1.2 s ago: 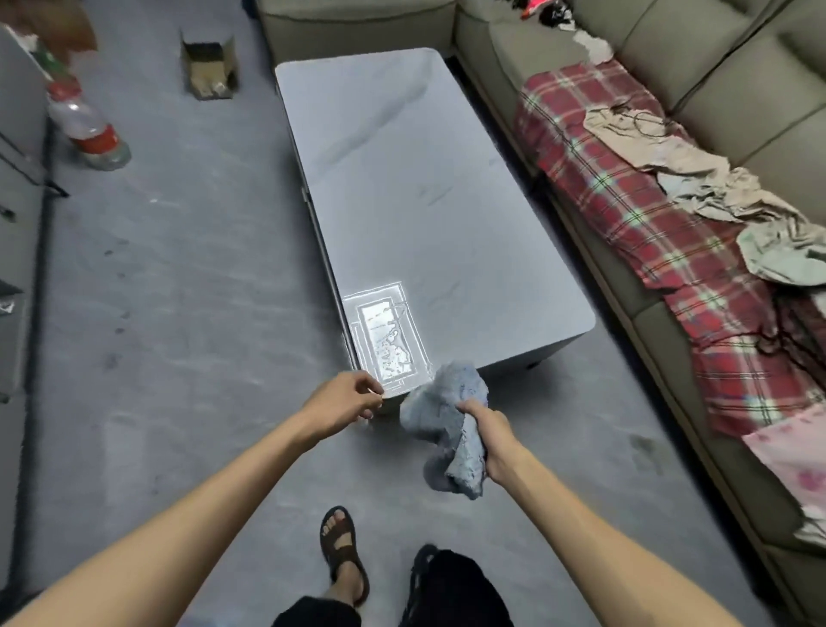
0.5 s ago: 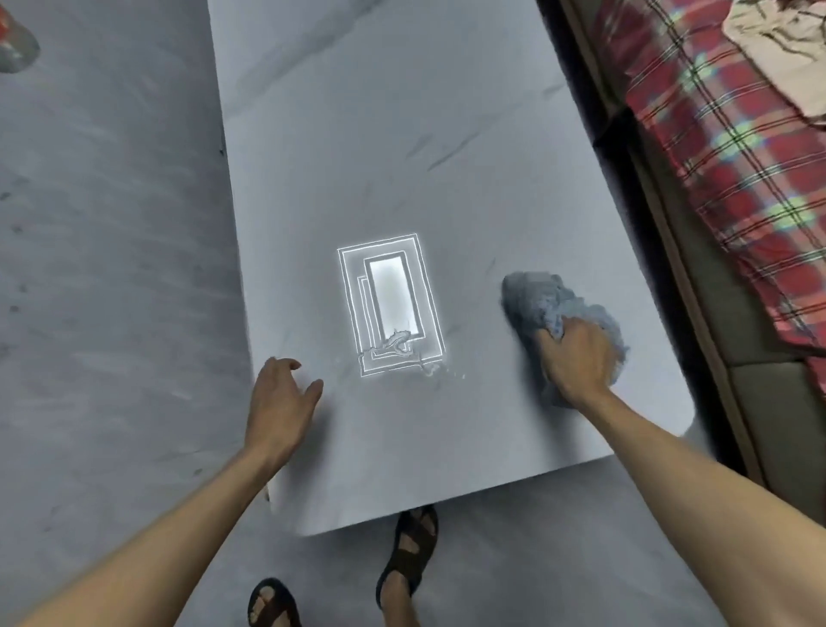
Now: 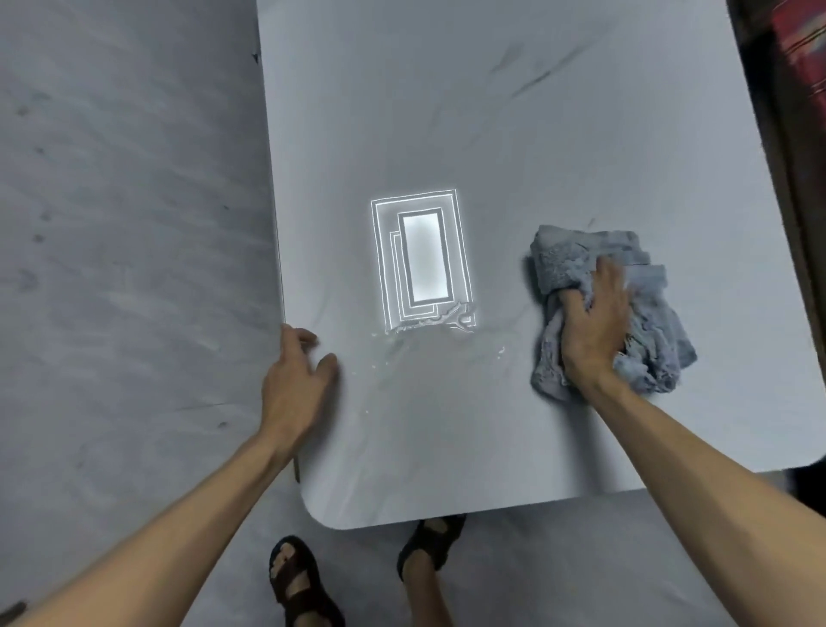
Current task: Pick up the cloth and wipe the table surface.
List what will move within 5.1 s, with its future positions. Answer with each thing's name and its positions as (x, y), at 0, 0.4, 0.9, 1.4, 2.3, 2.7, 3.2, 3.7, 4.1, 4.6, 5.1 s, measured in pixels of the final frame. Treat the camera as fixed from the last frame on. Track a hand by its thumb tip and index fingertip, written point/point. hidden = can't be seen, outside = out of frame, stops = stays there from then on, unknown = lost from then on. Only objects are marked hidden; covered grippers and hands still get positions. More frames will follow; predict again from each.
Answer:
blue-gray cloth: (607, 310) (415, 294) (372, 357) (511, 336) (500, 351) (353, 423) (592, 385) (560, 453) (405, 465) (478, 350) (569, 387)
left hand: (327, 356)/(312, 341) (288, 336)/(283, 334) (300, 372)/(288, 367) (345, 402)/(322, 387) (268, 402)/(271, 403) (265, 429)/(256, 426) (343, 447)/(322, 437) (313, 431)/(302, 433) (316, 429)/(299, 434) (339, 411)/(326, 420) (419, 446)/(403, 448)
right hand: (569, 289)/(598, 260) (368, 302)/(367, 264) (349, 435)/(335, 411) (493, 395)/(473, 366) (446, 332)/(469, 302) (327, 495)/(309, 461) (569, 431)/(555, 391) (496, 439)/(529, 416) (381, 510)/(361, 478) (423, 342)/(440, 311) (565, 438)/(558, 391)

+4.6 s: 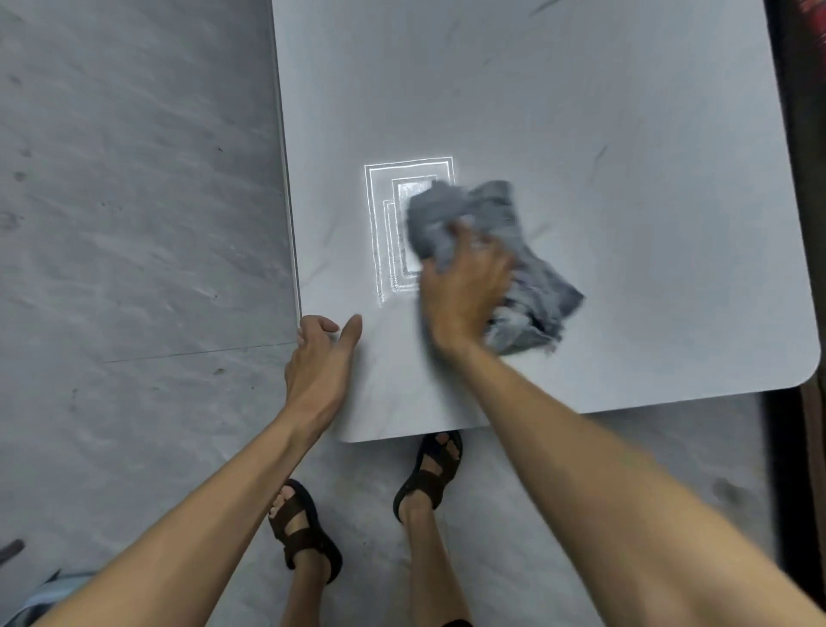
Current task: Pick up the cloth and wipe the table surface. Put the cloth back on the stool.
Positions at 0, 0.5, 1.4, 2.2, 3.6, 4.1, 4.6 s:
blue-gray cloth: (490, 265) (576, 306) (719, 275) (522, 230) hidden hidden outside
left hand: (354, 318)/(338, 331) (432, 356)/(416, 356) (460, 359)/(455, 340) (308, 381)/(302, 367) unknown
right hand: (437, 256)/(453, 227) (570, 355)/(566, 310) (679, 263)/(718, 243) (484, 254)/(496, 210) unknown

